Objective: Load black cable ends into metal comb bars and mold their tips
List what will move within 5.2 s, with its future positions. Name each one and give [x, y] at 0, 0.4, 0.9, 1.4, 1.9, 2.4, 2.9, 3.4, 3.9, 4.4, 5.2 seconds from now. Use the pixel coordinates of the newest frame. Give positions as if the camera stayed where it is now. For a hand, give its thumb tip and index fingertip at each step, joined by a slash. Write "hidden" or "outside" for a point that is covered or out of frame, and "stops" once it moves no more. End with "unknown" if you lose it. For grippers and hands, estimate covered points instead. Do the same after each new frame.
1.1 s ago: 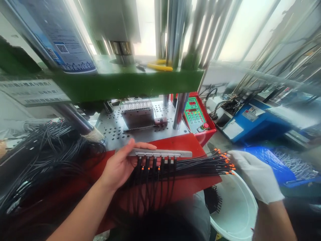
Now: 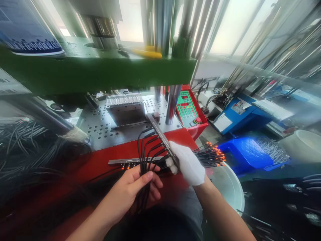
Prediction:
metal comb bar: [162, 137] [163, 140] [162, 137] [159, 137] [159, 140] [160, 130] [105, 204] [107, 204] [118, 186] [161, 146] [161, 136]
black cables with molded tips: [145, 171] [144, 170] [145, 169] [143, 171] [143, 170] [145, 166] [133, 168] [130, 169] [133, 167] [143, 174] [142, 168]
left hand: [154, 173]/[158, 172] [154, 169]/[158, 172] [154, 169]/[158, 173] [153, 169]/[159, 173] [152, 168]/[159, 173] [155, 163]/[159, 172] [145, 160]/[151, 162] [141, 158]/[155, 162] [154, 166]/[155, 175] [151, 180]/[155, 187] [151, 174]/[153, 181]
right hand: [173, 141]/[170, 161] [172, 141]/[169, 162] [173, 143]/[167, 161] [170, 145]/[165, 161] [169, 143]/[166, 166] [167, 149]/[161, 146] [151, 180]/[151, 152] [153, 179]/[151, 151] [153, 181]/[158, 149] [170, 153]/[172, 177] [165, 157]/[161, 160]

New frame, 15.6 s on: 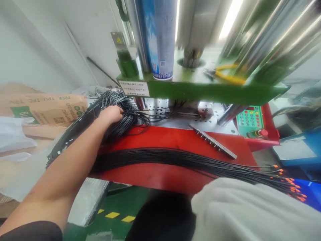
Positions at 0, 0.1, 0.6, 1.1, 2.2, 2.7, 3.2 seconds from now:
metal comb bar: [213, 141] [213, 141] [208, 136] [189, 140] [198, 141] stops
small bunch of orange-tipped black cables: [138, 116] [142, 115] [153, 121] stops
left hand: [124, 114]/[125, 113] [127, 114]/[125, 112] [139, 133]/[139, 125] [135, 153]/[132, 152] [128, 154]/[129, 153] [128, 151]/[130, 152] [126, 152]/[125, 156]

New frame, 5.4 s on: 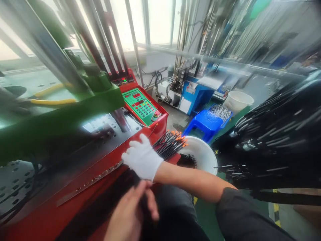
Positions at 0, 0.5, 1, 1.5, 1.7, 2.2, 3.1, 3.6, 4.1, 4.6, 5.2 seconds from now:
metal comb bar: [93, 182] [93, 182] [93, 182] [93, 182] [93, 182] [81, 192] [45, 187] [44, 185] [27, 193] [15, 202] [34, 190]
small bunch of orange-tipped black cables: [142, 194] [112, 183] [113, 203] [83, 213] [78, 214] [58, 229] [81, 216] [85, 218] [69, 226] [69, 227] [64, 235]
right hand: [129, 158]/[130, 158] [117, 184]/[97, 177] [100, 193]/[83, 201] [142, 152]/[144, 151] [141, 155]/[146, 154] [110, 176]/[114, 171] [81, 180]/[84, 169] [88, 182]/[85, 166] [82, 184]/[82, 168] [74, 190]/[71, 175] [87, 183]/[82, 169]

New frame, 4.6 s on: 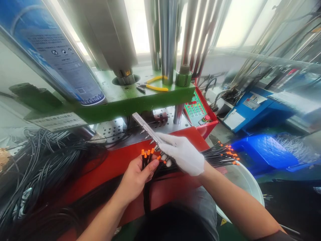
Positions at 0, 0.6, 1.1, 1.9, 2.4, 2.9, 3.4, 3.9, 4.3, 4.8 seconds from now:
metal comb bar: [152, 134] [157, 133] [153, 132] [150, 136] [154, 138] [149, 141] [153, 140] [151, 141] [151, 143] [155, 141]
small bunch of orange-tipped black cables: [147, 165] [146, 168] [147, 167] [149, 170] [147, 171] [147, 171] [146, 178] [146, 177] [149, 178] [150, 178]
left hand: [158, 161]/[156, 164] [151, 152]/[153, 154] [153, 156]/[154, 161] [157, 157]/[157, 163] [151, 158]/[154, 162] [154, 156]/[152, 167] [144, 153]/[146, 156] [149, 157]/[150, 161] [154, 155]/[152, 161] [141, 151]/[148, 156]
right hand: [159, 145]/[153, 135] [165, 144]/[158, 134] [162, 146]/[156, 134] [163, 150]/[154, 138] [165, 156]/[156, 154] [164, 154]/[153, 145] [159, 157]/[157, 155] [156, 160]/[153, 155] [158, 159]/[150, 150] [162, 159]/[156, 150]

